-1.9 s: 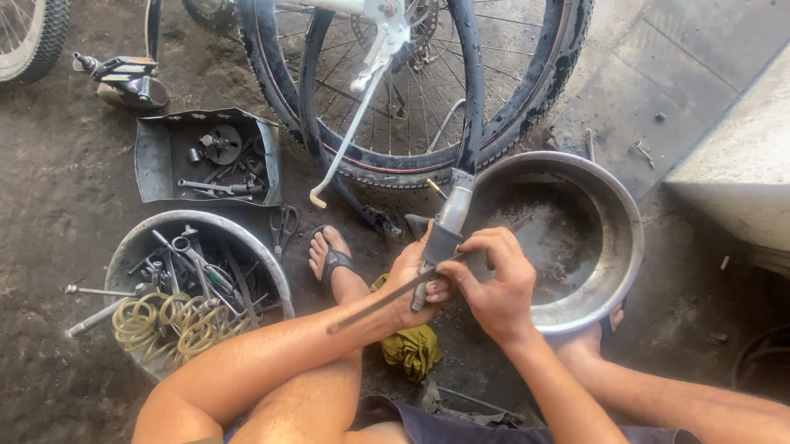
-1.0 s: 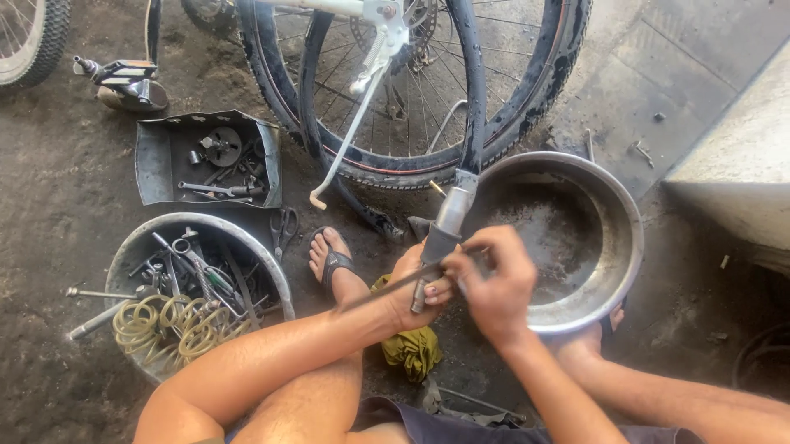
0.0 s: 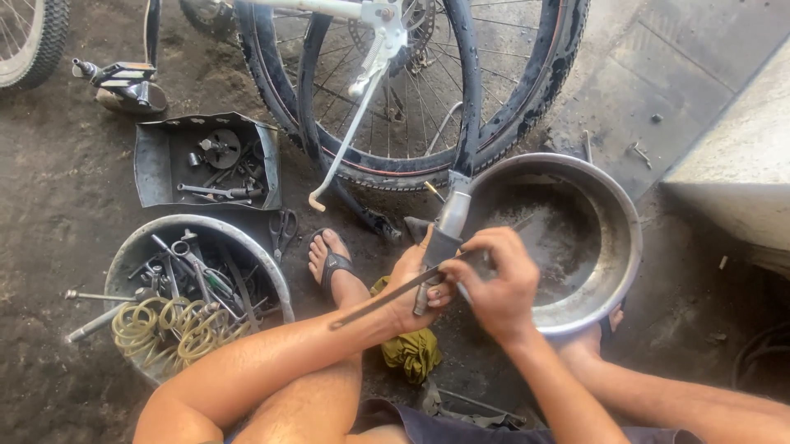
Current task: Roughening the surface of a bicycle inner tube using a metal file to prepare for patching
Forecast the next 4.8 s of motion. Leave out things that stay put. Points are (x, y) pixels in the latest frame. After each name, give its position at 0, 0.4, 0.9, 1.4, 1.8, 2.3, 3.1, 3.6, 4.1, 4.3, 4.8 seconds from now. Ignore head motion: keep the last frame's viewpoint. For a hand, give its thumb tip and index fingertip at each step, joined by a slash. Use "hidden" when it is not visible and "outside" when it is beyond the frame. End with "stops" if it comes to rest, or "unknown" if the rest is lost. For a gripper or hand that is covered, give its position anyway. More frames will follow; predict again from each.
flat metal file blade: (426, 276) (473, 236) (427, 269) (465, 235) (431, 260) (528, 243) (564, 241) (535, 214) (521, 199) (520, 199) (516, 195)
black bicycle inner tube: (442, 248) (442, 247) (442, 243) (443, 248) (445, 241) (441, 230) (472, 243) (452, 237) (438, 231) (436, 231) (433, 244)
stepped silver metal cylinder: (453, 217) (455, 218) (454, 217) (455, 215) (458, 214) (452, 200) (462, 209) (434, 209) (424, 205) (422, 209) (409, 230)
left hand: (431, 223)/(448, 254) (428, 221)/(443, 249) (424, 223)/(434, 245) (427, 224)/(430, 243) (425, 223)/(432, 243) (418, 211)/(431, 232) (444, 238)/(457, 270) (433, 249)/(436, 232) (429, 253)/(434, 248) (426, 254)/(430, 243) (431, 263)/(430, 200)
right hand: (439, 254)/(463, 245) (469, 229)/(497, 224) (433, 259)/(461, 250) (470, 227)/(498, 225) (436, 253)/(467, 246) (462, 259)/(464, 247) (470, 267)/(478, 240) (465, 264)/(460, 229) (455, 266)/(452, 213) (453, 270)/(452, 213) (451, 283)/(440, 238)

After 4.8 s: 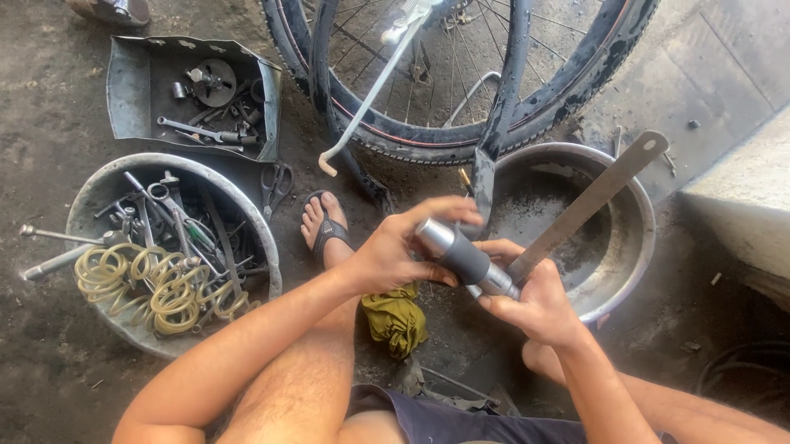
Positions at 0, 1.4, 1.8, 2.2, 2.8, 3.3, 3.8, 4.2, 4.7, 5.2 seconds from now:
flat metal file blade: (570, 220) (555, 241) (557, 243) (541, 225) (480, 246) (468, 262) (470, 265) (523, 222) (524, 272) (493, 236)
black bicycle inner tube: (465, 259) (468, 247) (466, 246) (441, 236) (431, 229) stops
stepped silver metal cylinder: (439, 238) (471, 216) (472, 214) (452, 207) (440, 199) (447, 197) (450, 199) (445, 199) stops
left hand: (462, 281)/(473, 210) (448, 225)/(483, 223) (447, 219)/(462, 227) (430, 202)/(440, 224) (420, 200)/(428, 224) (423, 201)/(434, 218) (425, 203)/(437, 217) (424, 198)/(428, 222) (421, 198)/(427, 221) (422, 199)/(433, 219)
right hand: (479, 305)/(470, 250) (467, 256)/(457, 269) (455, 261)/(451, 263) (501, 248)/(483, 238) (490, 258)/(462, 264) (479, 270)/(457, 275) (481, 263)/(459, 270) (520, 243)/(516, 242) (548, 232)/(528, 234) (498, 252)/(514, 226)

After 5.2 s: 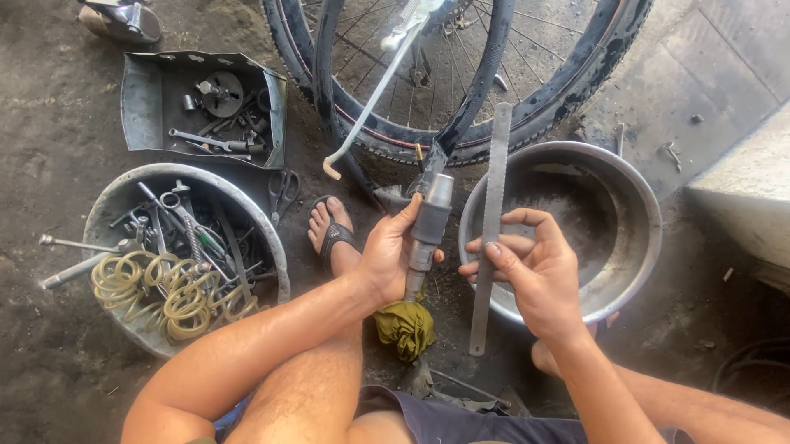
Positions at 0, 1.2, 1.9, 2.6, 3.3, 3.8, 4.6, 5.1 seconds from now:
flat metal file blade: (490, 229) (476, 246) (515, 235) (488, 250) (509, 228) (505, 235) (495, 247) (484, 256)
black bicycle inner tube: (431, 222) (453, 239) (459, 244) (457, 243) (457, 238) (459, 240) (456, 245) (456, 248)
stepped silver metal cylinder: (439, 192) (465, 213) (475, 219) (474, 219) (473, 213) (475, 216) (473, 223) (471, 224)
left hand: (419, 194)/(430, 213) (446, 206)/(452, 232) (453, 213)/(455, 233) (451, 214)/(452, 227) (455, 216)/(450, 225) (453, 211)/(453, 228) (455, 213)/(458, 239) (456, 214)/(463, 243)
right hand: (494, 244)/(510, 219) (482, 245)/(488, 233) (493, 251)/(522, 231) (461, 270)/(491, 249) (487, 247)/(513, 227) (484, 252)/(511, 231) (473, 262)/(499, 241) (460, 273)/(488, 253)

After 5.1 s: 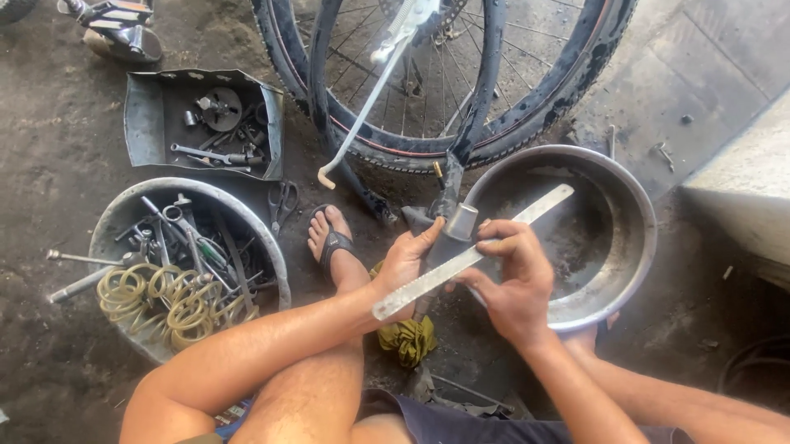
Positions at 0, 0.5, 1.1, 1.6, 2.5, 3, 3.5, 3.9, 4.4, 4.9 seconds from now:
flat metal file blade: (473, 254) (495, 251) (481, 253) (495, 242) (469, 260) (485, 248) (509, 232) (470, 266) (500, 247) (507, 230)
left hand: (446, 216)/(454, 243) (446, 217)/(459, 249) (453, 218)/(461, 249) (447, 220)/(458, 255) (442, 224)/(449, 254) (442, 233)/(453, 257) (436, 236)/(457, 263) (437, 233)/(442, 252) (447, 246)/(456, 267) (447, 241)/(452, 256)
right hand: (451, 271)/(478, 251) (468, 270)/(499, 248) (452, 278)/(481, 255) (470, 260)/(498, 243) (447, 282)/(472, 258) (467, 271)/(491, 250) (488, 251)/(515, 231) (446, 294)/(476, 264) (476, 266)/(505, 246) (487, 250)/(511, 229)

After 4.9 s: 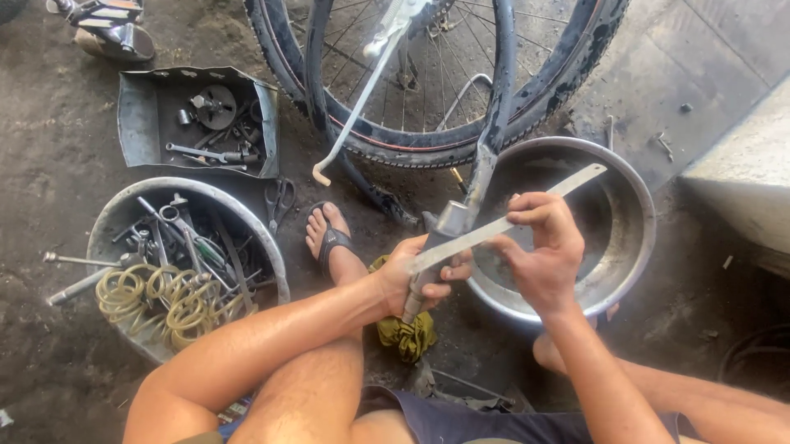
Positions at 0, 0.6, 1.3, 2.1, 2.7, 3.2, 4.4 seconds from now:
flat metal file blade: (506, 222) (501, 226) (482, 247) (479, 246) (486, 241) (480, 244) (487, 238)
stepped silver metal cylinder: (453, 221) (454, 222) (467, 225) stops
left hand: (446, 235)/(451, 249) (445, 239)/(444, 255) (452, 215)/(454, 243) (449, 208)/(448, 235) (449, 211)/(444, 231) stops
right hand: (486, 242)/(511, 221) (480, 244)/(507, 226) (452, 271)/(486, 246) (444, 270)/(479, 250) (452, 261)/(486, 242) (446, 265)/(480, 247) (456, 256)/(486, 240)

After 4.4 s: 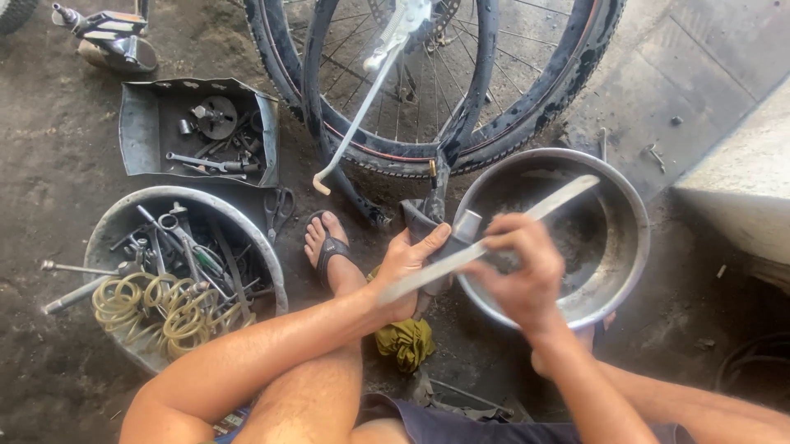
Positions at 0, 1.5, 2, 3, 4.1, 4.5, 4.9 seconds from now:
flat metal file blade: (485, 244) (498, 236) (471, 255) (483, 252) (495, 238) (514, 228) (470, 259)
left hand: (445, 219)/(439, 235) (433, 217)/(439, 249) (443, 214)/(451, 252) (445, 221)/(452, 254) (440, 228)/(449, 248) (441, 232)/(452, 250) (451, 240)/(451, 256)
right hand: (455, 261)/(484, 246) (475, 248)/(501, 234) (443, 274)/(474, 255) (455, 271)/(486, 251) (470, 255)/(499, 239) (480, 242)/(508, 230) (442, 276)/(473, 258)

